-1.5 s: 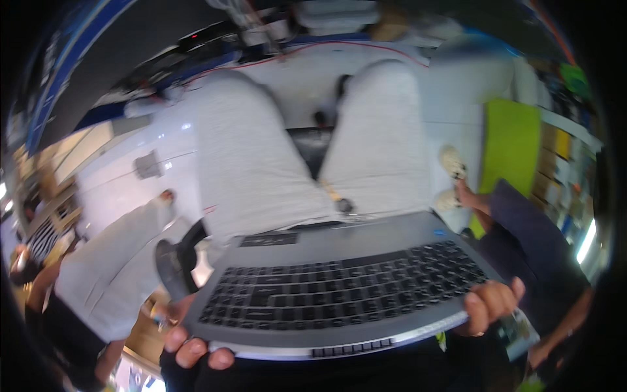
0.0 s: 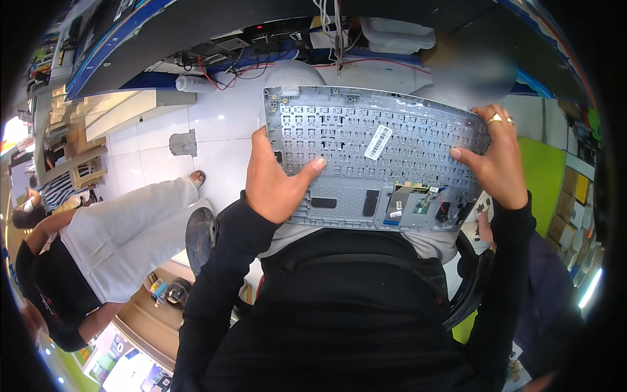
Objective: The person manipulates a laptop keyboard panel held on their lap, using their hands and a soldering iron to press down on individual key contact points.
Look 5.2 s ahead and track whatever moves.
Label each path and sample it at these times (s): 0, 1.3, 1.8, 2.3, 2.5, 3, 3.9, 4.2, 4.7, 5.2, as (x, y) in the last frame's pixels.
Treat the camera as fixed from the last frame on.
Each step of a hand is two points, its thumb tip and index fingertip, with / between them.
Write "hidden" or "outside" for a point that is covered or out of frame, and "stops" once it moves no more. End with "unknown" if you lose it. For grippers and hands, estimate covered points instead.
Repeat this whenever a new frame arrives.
right hand: (462, 152)/(477, 113) (455, 148)/(466, 111) (453, 149)/(465, 114) (446, 144)/(453, 110) (391, 145)/(388, 138) (329, 154)/(330, 148) (459, 169)/(459, 172) (492, 172)/(490, 174) (494, 163)/(490, 169) (499, 155)/(494, 159)

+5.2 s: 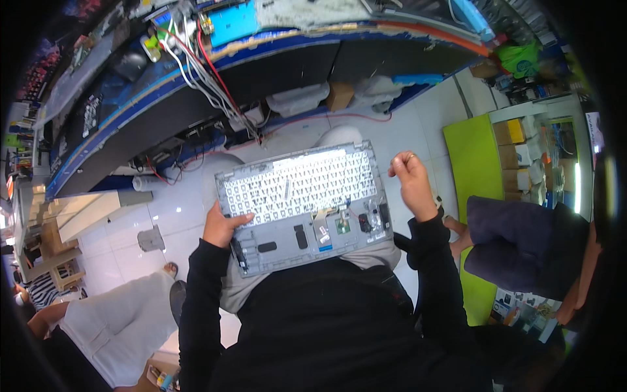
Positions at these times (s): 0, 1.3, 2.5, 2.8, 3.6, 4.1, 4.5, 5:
silver laptop keyboard panel: (303, 208) (305, 199) (292, 182) (293, 182) (287, 185) (287, 187) (296, 191) (296, 192)
left hand: (250, 216)/(239, 196) (253, 216)/(239, 198) (244, 206)/(226, 198) (245, 203)/(227, 197) (238, 204)/(221, 198) (236, 206)/(216, 195) (245, 192)/(218, 167) (326, 148)/(313, 137)
right hand: (395, 158)/(393, 163) (374, 189)/(380, 185) outside outside (342, 27)/(346, 21) (352, 167)/(367, 165) (352, 176)/(369, 176) (363, 175)/(376, 174)

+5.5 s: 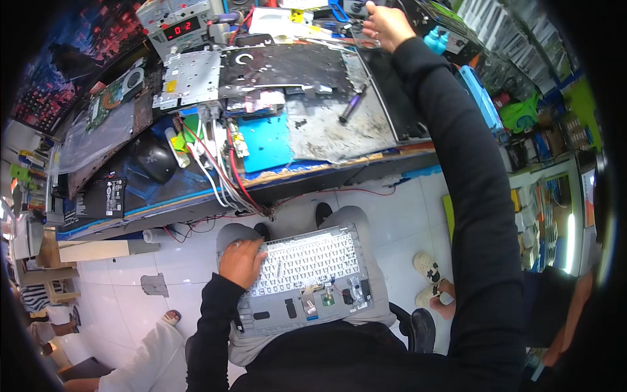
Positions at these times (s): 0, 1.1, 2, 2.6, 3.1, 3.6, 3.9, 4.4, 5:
silver laptop keyboard panel: (302, 277) (291, 279) stops
black corded soldering iron: hidden (427, 15) (421, 17) (395, 34) (378, 39) (380, 43) (381, 45) (405, 33) (409, 21)
right hand: (369, 3)/(363, 8) (444, 16)/(431, 12) (437, 16)/(427, 14) (401, 26)/(399, 32) (377, 31)/(381, 44) (382, 32)/(384, 42) (382, 34)/(384, 43) (417, 34)/(411, 31) (425, 21)/(420, 24)

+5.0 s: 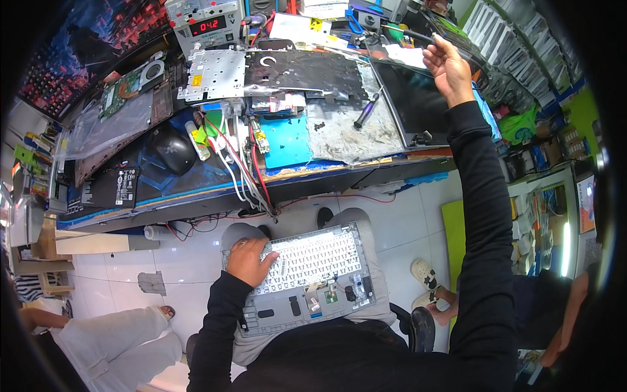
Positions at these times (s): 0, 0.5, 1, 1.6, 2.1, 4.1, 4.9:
black corded soldering iron: (423, 37) (440, 33) (455, 22) (447, 13) (464, 18) hidden (499, 173)
left hand: (276, 254)/(266, 241) (276, 255)/(266, 241) (276, 254)/(265, 240) (291, 253)/(284, 240) (405, 128)/(394, 129) (406, 130)/(393, 129) (228, 262)/(222, 249)
right hand: (438, 38)/(433, 41) (457, 35)/(454, 37) (480, 29)/(471, 27) (476, 18)/(467, 14) (481, 22)/(472, 19) unknown

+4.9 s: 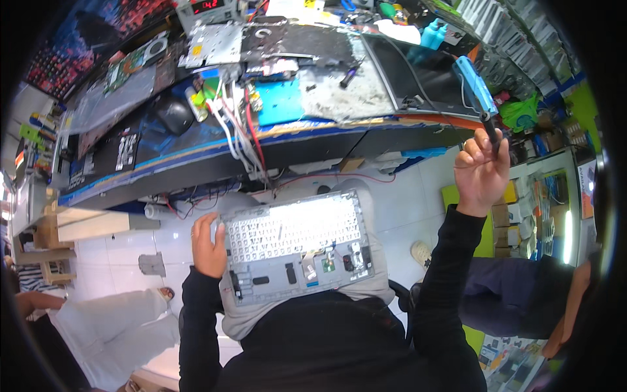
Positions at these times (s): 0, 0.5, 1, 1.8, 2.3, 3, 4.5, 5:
black corded soldering iron: (491, 132) (473, 163) (467, 173) (448, 169) (453, 140) (387, 12) hidden (301, 202)
left hand: (223, 226)/(217, 213) (233, 225)/(226, 211) (229, 236)/(220, 220) (234, 236)/(226, 225) (233, 234)/(224, 219) (232, 242)/(223, 227) (237, 239)/(229, 226) (237, 238)/(229, 227)
right hand: (508, 146)/(499, 129) (484, 175)/(477, 160) (478, 182)/(470, 165) (462, 178)/(453, 165) (472, 147)/(460, 134) (383, 8)/(382, 9) unknown

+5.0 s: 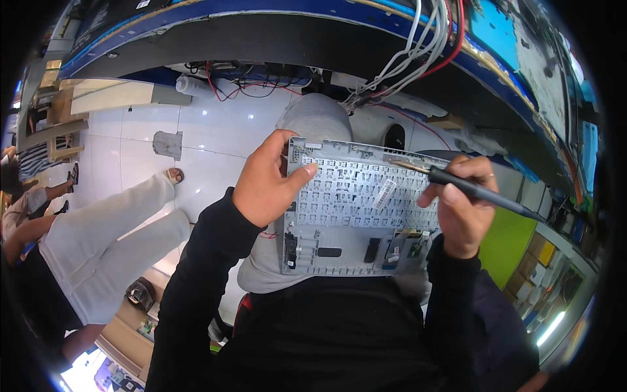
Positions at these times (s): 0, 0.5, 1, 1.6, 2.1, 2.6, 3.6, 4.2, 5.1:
black corded soldering iron: (460, 184) (403, 169) (436, 185) (416, 195) (413, 196) stops
left hand: (312, 169)/(303, 146) (309, 168)/(306, 149) (314, 170)/(311, 133) (331, 177)/(352, 146) (334, 180)/(352, 155) (338, 183)/(351, 166) (343, 185)/(357, 167) stops
right hand: (446, 191)/(457, 169) (379, 166)/(389, 162) (417, 183)/(419, 173) (395, 196)/(395, 185) (389, 197)/(390, 187) (390, 200)/(392, 192) stops

